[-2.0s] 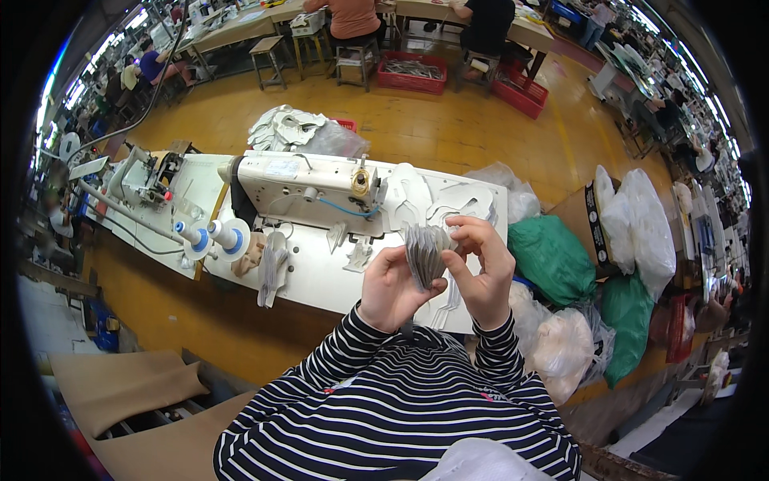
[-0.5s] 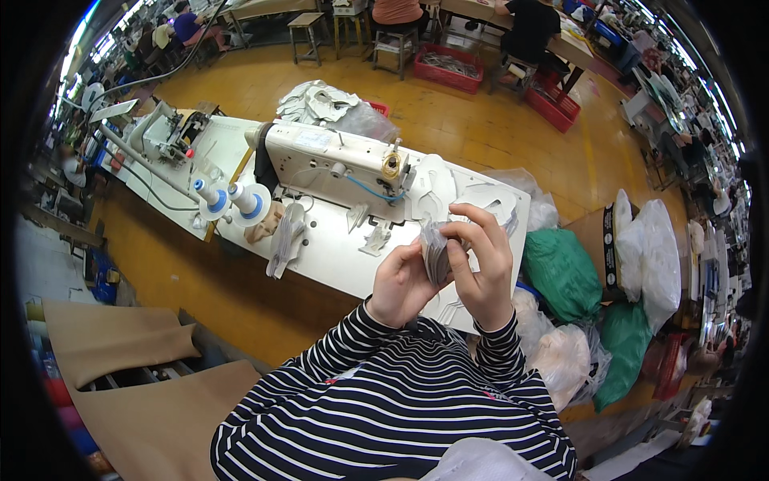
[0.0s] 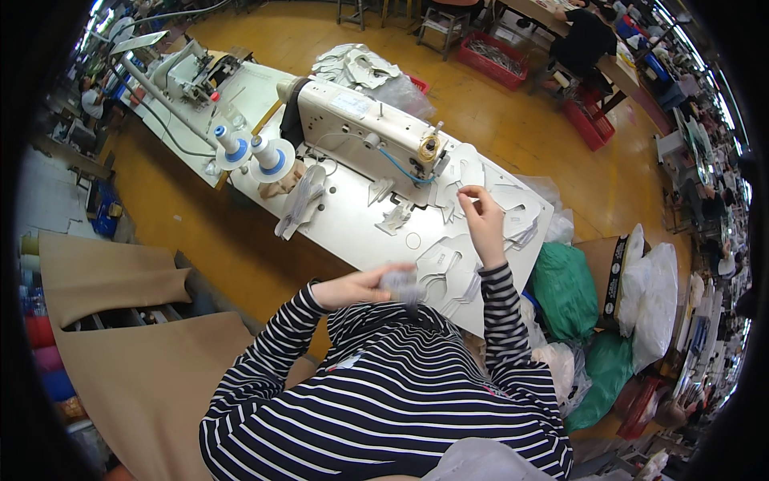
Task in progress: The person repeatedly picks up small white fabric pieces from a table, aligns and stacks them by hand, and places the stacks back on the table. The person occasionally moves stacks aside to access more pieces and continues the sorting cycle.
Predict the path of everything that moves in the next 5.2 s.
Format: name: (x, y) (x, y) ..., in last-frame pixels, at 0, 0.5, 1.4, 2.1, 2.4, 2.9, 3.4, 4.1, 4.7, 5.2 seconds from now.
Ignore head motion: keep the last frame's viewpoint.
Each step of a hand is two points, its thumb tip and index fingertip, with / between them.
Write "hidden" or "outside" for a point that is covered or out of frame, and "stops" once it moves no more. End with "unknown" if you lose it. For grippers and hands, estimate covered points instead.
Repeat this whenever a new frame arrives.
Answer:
stack of small white fabric pieces: (402, 286) (375, 315) (480, 269) (519, 242) (540, 219) (527, 284) (521, 181) (511, 229) (513, 234) (497, 267)
thin yellow rubber band: (459, 188) hidden hidden hidden (524, 224) (529, 290) (504, 193) (506, 255) (501, 241) hidden
left hand: (396, 300)/(415, 267) (369, 327)/(380, 298) (466, 264)/(486, 260) (511, 252)/(524, 234) (526, 226)/(541, 212) (509, 285)/(537, 263) (510, 197)/(521, 172) (502, 241)/(507, 206) (503, 241)/(520, 225) (485, 282)/(504, 251)
right hand: (458, 205)/(459, 199) (407, 251)/(407, 250) (507, 273)/(516, 258) (470, 346)/(495, 314) (596, 357)/(585, 332) (490, 312)/(559, 293) (535, 294)/(524, 301) (483, 295)/(473, 303) (537, 271)/(544, 235) (503, 271)/(509, 258)

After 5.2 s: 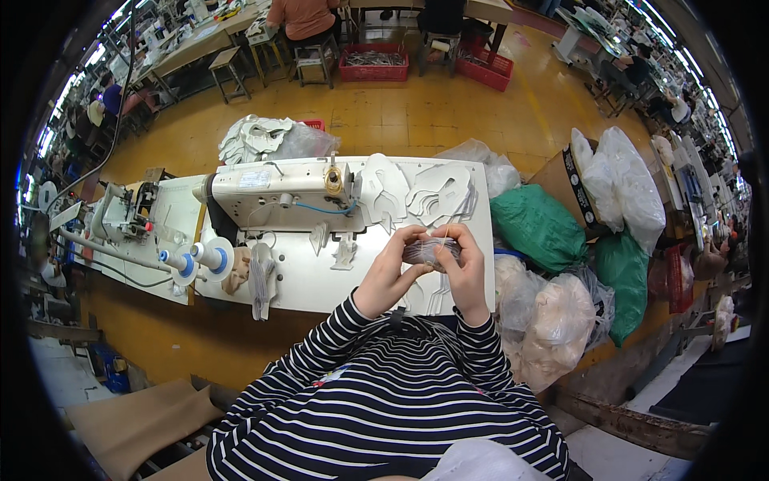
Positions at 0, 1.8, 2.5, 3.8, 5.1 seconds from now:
stack of small white fabric pieces: (430, 251) (444, 268) (427, 223) (297, 312) hidden
stack of large U-shaped white fabric pieces: (430, 292) (437, 282) (413, 242) (303, 321) (381, 258)
thin yellow rubber band: hidden hidden hidden (341, 157) (385, 239)
left hand: (428, 270)/(428, 234) (438, 278)/(422, 271) (395, 238)/(413, 220) (272, 339)/(293, 303) (363, 254)/(386, 242)
right hand: (438, 252)/(438, 237) (442, 264)/(450, 263) (425, 237)/(424, 214) (347, 154)/(352, 158) (455, 352)/(404, 311)

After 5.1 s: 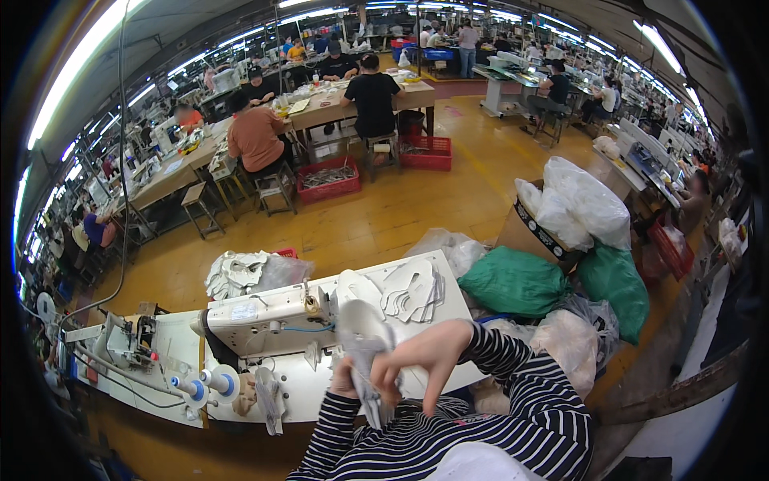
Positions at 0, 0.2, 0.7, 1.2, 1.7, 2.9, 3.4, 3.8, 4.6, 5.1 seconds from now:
stack of large U-shaped white fabric pieces: (367, 358) (303, 363) (345, 386) (386, 407) (339, 366) (367, 435) (325, 399) (293, 403) stops
thin yellow rubber band: (361, 342) (374, 357) (351, 406) (368, 377) (383, 351) (387, 413) hidden hidden hidden hidden
left hand: (349, 358)/(368, 344) (276, 374)/(301, 337) (319, 405)/(357, 352) (380, 385)/(372, 352) (324, 383)/(338, 351) (384, 425)/(398, 401) (330, 400)/(322, 391) (293, 396)/(289, 395) (351, 384)/(333, 370) (357, 375)/(344, 354)
right hand: (436, 412)/(382, 391) (466, 348)/(455, 344) (387, 378)/(343, 326) (388, 410)/(370, 394) (413, 314)/(410, 326) (370, 385)/(377, 385) (394, 362)/(390, 343) (441, 363)/(440, 348) (417, 363)/(412, 348) (449, 394)/(448, 379)

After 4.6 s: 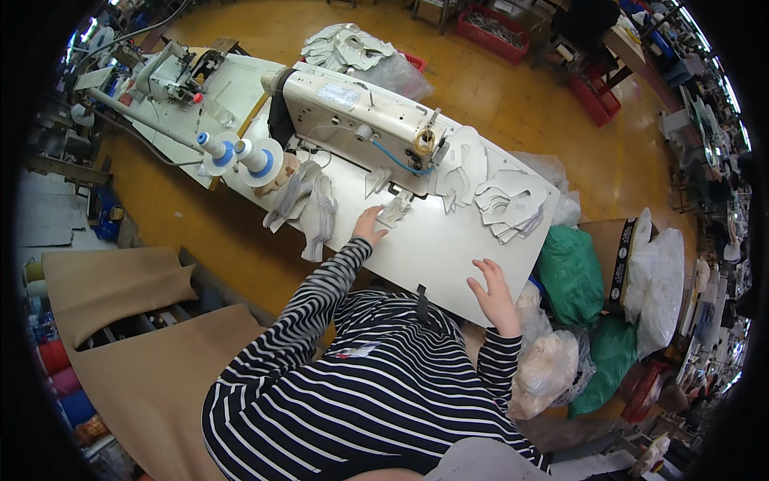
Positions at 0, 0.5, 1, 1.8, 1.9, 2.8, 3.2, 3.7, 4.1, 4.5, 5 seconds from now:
stack of small white fabric pieces: (394, 210) (401, 209) (397, 221) (375, 213) (375, 213) (386, 211) (386, 211) (386, 211) (386, 211) (381, 215) (407, 232)
fanned pile of large white fabric pieces: (511, 203) (511, 203) (511, 203) (508, 207) (508, 207) (519, 212) (518, 219) (513, 218) stops
left hand: (386, 232)/(380, 206) (397, 226)/(401, 197) (393, 229)/(397, 212) (371, 219)/(357, 204) (367, 217)/(354, 204) (498, 233)/(484, 209) (501, 231)/(499, 201) (503, 237)/(509, 214) (424, 213)/(409, 194) (380, 224)/(368, 206) (400, 244)/(402, 227)
right hand: (471, 281)/(477, 262) (463, 326)/(472, 310) (468, 315)/(474, 298) (513, 222)/(536, 230) (518, 221)/(535, 228) (536, 235)/(542, 227) (531, 243)/(541, 238) (519, 240)/(541, 240) (538, 252)/(554, 251) (415, 221)/(415, 208) (406, 240)/(404, 220)

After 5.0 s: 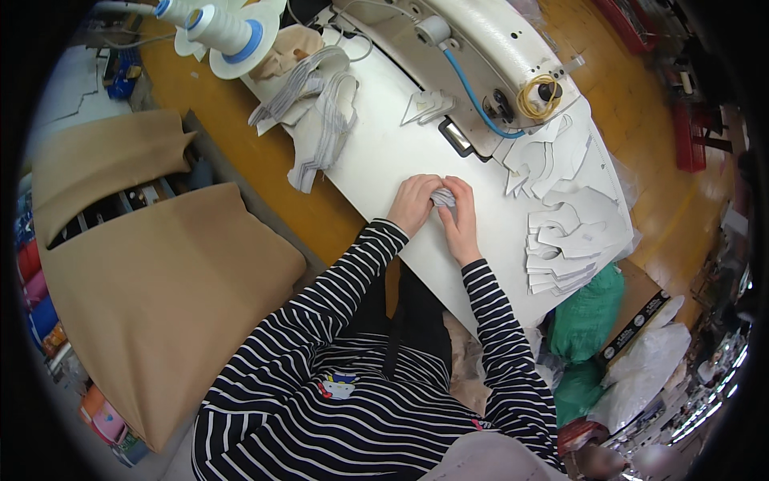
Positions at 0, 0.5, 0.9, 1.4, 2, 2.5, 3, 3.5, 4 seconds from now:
stack of small white fabric pieces: (442, 197) (441, 193) (427, 189) (436, 200) (457, 207) (463, 225) (470, 224) stops
left hand: (427, 200)/(439, 181) (434, 203)/(443, 172) (425, 197)/(429, 175) (422, 188)/(434, 173) (463, 216)/(465, 179) (466, 257)/(481, 196) (468, 254)/(485, 199) (469, 253)/(482, 198) (467, 259)/(485, 205)
right hand: (437, 205)/(445, 177) (436, 201)/(466, 174) (439, 199)/(468, 175) (434, 222)/(454, 191) (455, 233)/(472, 199) (477, 234)/(488, 207) (482, 233)/(494, 204) (487, 228)/(492, 215) (483, 230)/(485, 220)

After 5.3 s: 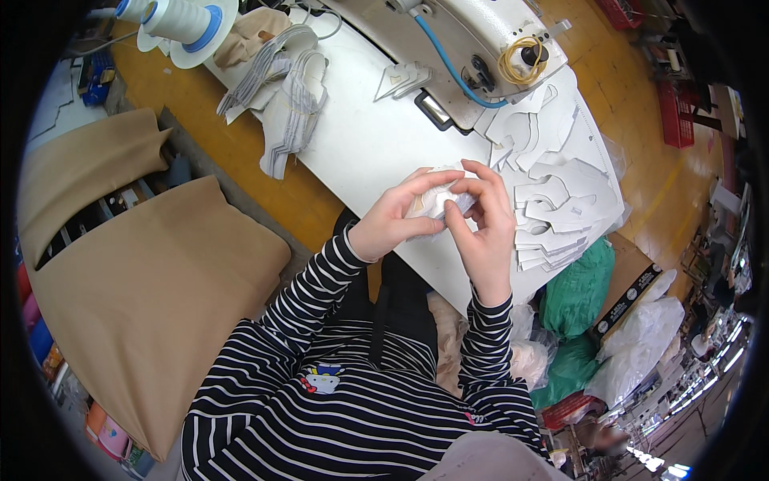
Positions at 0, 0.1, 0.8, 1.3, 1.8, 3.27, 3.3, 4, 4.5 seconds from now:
stack of small white fabric pieces: (439, 198) (441, 197) (442, 191) (438, 192) (430, 195) (454, 350) (454, 350) hidden hidden
stack of small white fabric pieces: (401, 81) (401, 81) (401, 81) (401, 81) (405, 79) outside outside outside outside
left hand: (439, 230)/(457, 174) (443, 226)/(456, 165) (429, 197)/(431, 170) (418, 166)/(407, 133) (418, 83)/(414, 67) (490, 388)/(553, 326) (488, 392)/(553, 328) (460, 450)/(537, 370) (460, 455)/(541, 407)
right hand: (453, 205)/(457, 183) (452, 200)/(463, 172) (444, 198)/(451, 176) (440, 205)/(454, 175) (438, 207)/(450, 177) (511, 414)/(587, 374) (506, 413)/(579, 374) (523, 440)/(573, 380) (489, 426)/(532, 415)

